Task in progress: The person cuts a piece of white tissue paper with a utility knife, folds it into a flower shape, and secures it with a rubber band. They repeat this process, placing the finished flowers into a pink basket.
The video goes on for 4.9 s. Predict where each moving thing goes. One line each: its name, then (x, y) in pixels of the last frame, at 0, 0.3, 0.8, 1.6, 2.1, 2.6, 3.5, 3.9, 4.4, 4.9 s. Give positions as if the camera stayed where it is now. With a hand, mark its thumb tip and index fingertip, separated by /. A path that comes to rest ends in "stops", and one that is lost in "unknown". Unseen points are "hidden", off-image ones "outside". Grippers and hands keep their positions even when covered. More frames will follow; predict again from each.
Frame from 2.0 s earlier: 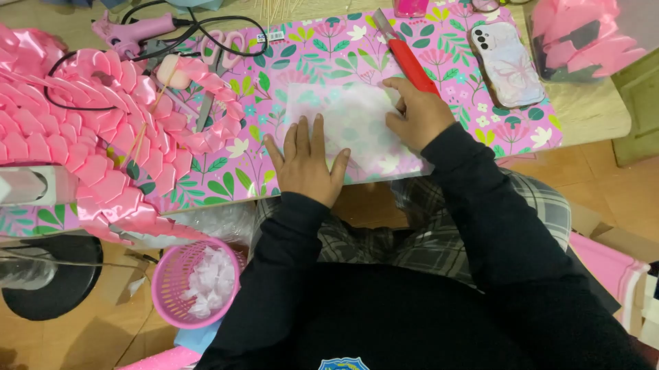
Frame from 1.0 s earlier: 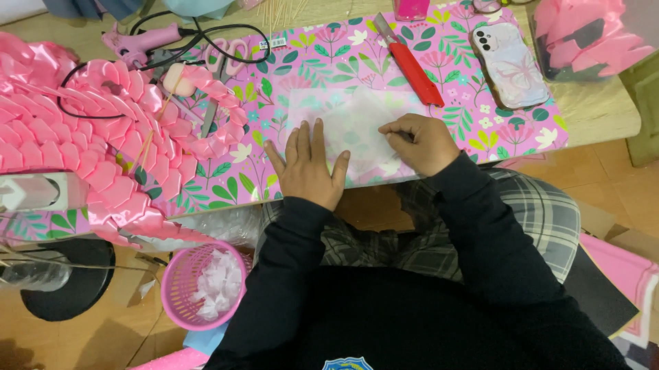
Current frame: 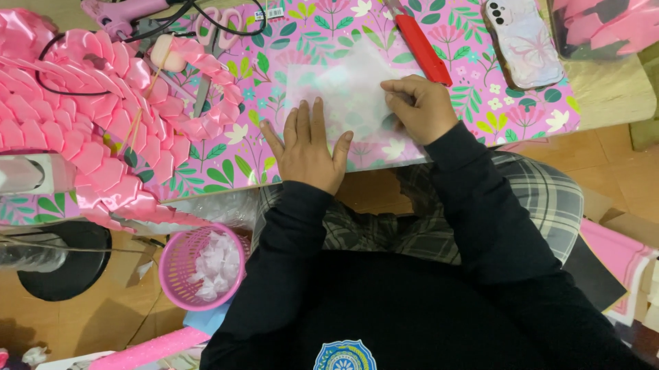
red utility knife: (414, 37) (414, 37) (414, 37) (414, 37) (414, 37) (414, 37) (415, 38) (430, 43) (449, 157) (441, 161)
small white tissue paper piece: (356, 84) (363, 81) (360, 86) (379, 80) (369, 76) (374, 73) (381, 80) stops
left hand: (351, 132)/(316, 99) (351, 133)/(316, 101) (353, 121)/(329, 91) (388, 102)/(371, 65) (389, 105)/(380, 72) (389, 106)/(381, 71) (386, 104)/(380, 74) stops
right hand: (391, 100)/(382, 87) (390, 95)/(387, 77) (391, 102)/(389, 84) (387, 111)/(404, 85) (372, 89)/(395, 59) (386, 108)/(398, 75) (420, 76)/(432, 38) (438, 70)/(449, 36) (475, 179)/(466, 151) (465, 182)/(456, 158)

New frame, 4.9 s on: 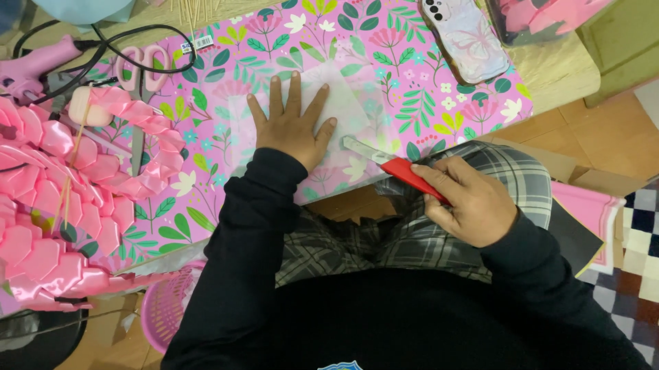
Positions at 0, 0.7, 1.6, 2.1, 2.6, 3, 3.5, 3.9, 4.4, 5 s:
red utility knife: (402, 171) (399, 158) (392, 148) (385, 137) (389, 135) (374, 119) (379, 117) (370, 105) (362, 89) (342, 67)
small white tissue paper piece: (327, 99) (324, 98) (325, 98) (324, 99) (323, 98) (320, 100) (320, 100) (318, 97) (317, 97) (296, 90)
left hand: (334, 118)/(324, 89) (337, 121)/(324, 85) (345, 127)/(324, 83) (345, 125)/(324, 87) (345, 126)/(324, 88) (344, 126)/(323, 88) (344, 128)/(324, 88) (343, 128)/(323, 87) (342, 128)/(323, 87) (310, 110)/(307, 92)
right hand: (428, 192)/(414, 169) (423, 185)/(416, 156) (410, 181)/(402, 156) (406, 167)/(398, 151) (411, 165)/(402, 149) (396, 149)/(388, 133) (398, 147)/(389, 131) (388, 135)/(380, 121) (383, 117)/(376, 103) (361, 89)/(356, 71)

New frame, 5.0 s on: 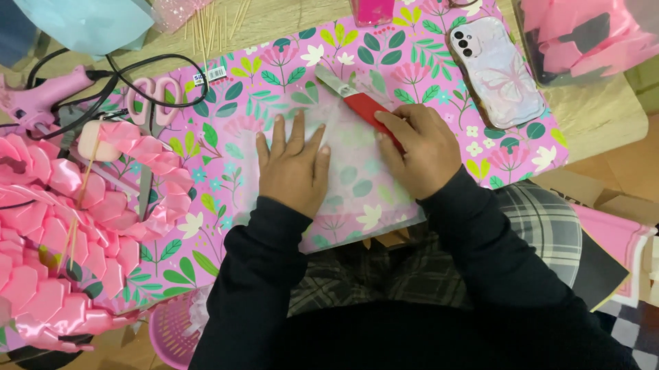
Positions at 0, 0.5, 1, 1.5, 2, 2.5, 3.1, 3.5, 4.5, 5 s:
red utility knife: (364, 106) (360, 111) (350, 107) (350, 107) (350, 107) (350, 107) (350, 107) (350, 107) hidden hidden
small white tissue paper piece: (313, 128) (276, 94) (286, 27) (280, 33) (280, 44) (266, 49) (304, 35) (286, 39) (290, 20) (288, 18)
left hand: (327, 150)/(324, 129) (270, 134)/(292, 112) (243, 26)/(288, 21) (263, 49)/(266, 39) (263, 64)/(272, 59) (269, 60)/(248, 25) (296, 69)/(290, 61) (254, 44)/(255, 47) (282, 65)/(281, 61) (277, 58)/(277, 57)
right hand: (383, 132)/(378, 113) (379, 134)/(382, 109) (285, 22)/(287, 8) (300, 30)/(311, 19) (296, 36)/(311, 25) (290, 87)/(258, 35) (301, 40)/(307, 35) (297, 52)/(301, 44) (290, 42)/(294, 24) (289, 52)/(294, 33)

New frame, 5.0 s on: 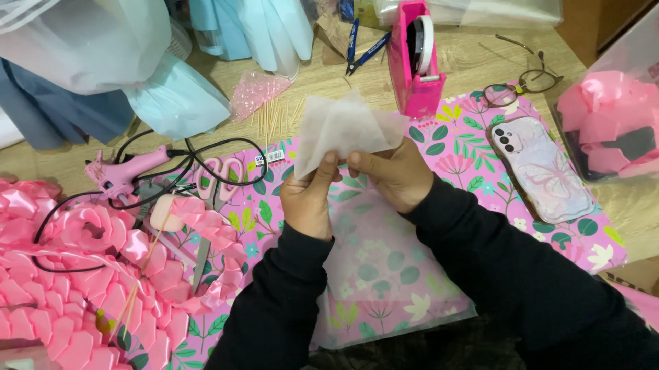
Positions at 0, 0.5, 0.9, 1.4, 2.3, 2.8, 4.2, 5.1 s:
small white tissue paper piece: (347, 127) (346, 139) (343, 127) (329, 150) (333, 144) (331, 138) (331, 141) (333, 148)
left hand: (333, 158)/(332, 155) (342, 156)/(340, 151) (332, 156)/(333, 152) (335, 157)/(337, 155) (340, 159)/(333, 151) (346, 161)/(339, 153) (342, 159)/(334, 155) (338, 163)/(333, 161)
right hand: (347, 157)/(352, 141) (349, 144)/(350, 132) (329, 163)/(332, 151) (343, 162)/(335, 142) (342, 152)/(346, 138) (347, 145)/(348, 142) (343, 154)/(348, 152) (342, 162)/(344, 153)

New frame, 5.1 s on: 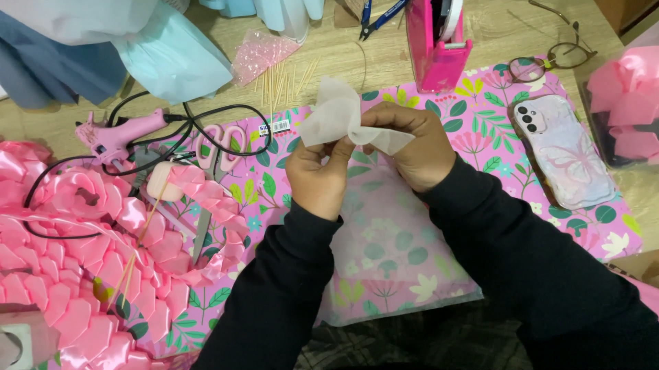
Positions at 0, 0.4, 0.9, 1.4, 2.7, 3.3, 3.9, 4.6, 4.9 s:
small white tissue paper piece: (346, 119) (365, 118) (367, 116) (371, 116) (382, 144) (356, 117) (357, 116) (363, 120) (345, 117)
left hand: (350, 137)/(345, 134) (353, 131)/(345, 133) (358, 133)/(352, 133) (369, 139)/(362, 135) (372, 160)/(369, 150) (332, 139)/(333, 142) (335, 138)/(333, 148) (336, 145)/(336, 155) (340, 131)/(330, 152)
right hand: (356, 135)/(358, 125) (362, 134)/(368, 132) (362, 138)/(369, 133) (361, 144)/(371, 132) (365, 146)/(365, 121) (416, 94)/(413, 97) (373, 117)/(386, 117) (379, 125)/(384, 130) (464, 77)/(443, 61)

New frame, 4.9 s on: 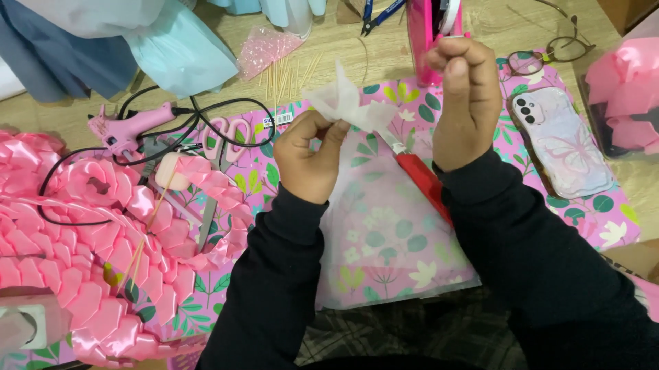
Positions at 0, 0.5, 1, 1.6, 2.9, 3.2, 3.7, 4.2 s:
small white tissue paper piece: (349, 105) (360, 120) (364, 127) (376, 117) (378, 117) (378, 120) (345, 95) (341, 96)
left hand: (344, 119)/(334, 139) (357, 121)/(359, 134) (355, 121)/(358, 142) (365, 121)/(357, 122) (368, 138)/(366, 135) (375, 142)/(372, 139) (349, 120)/(348, 125) (352, 121)/(349, 126)
right hand: (462, 63)/(442, 48) (364, 133)/(358, 114) (366, 132)/(371, 120) (369, 125)/(381, 125) (381, 133)/(382, 97) (371, 142)/(379, 105) (356, 133)/(379, 119) (358, 125)/(355, 113)

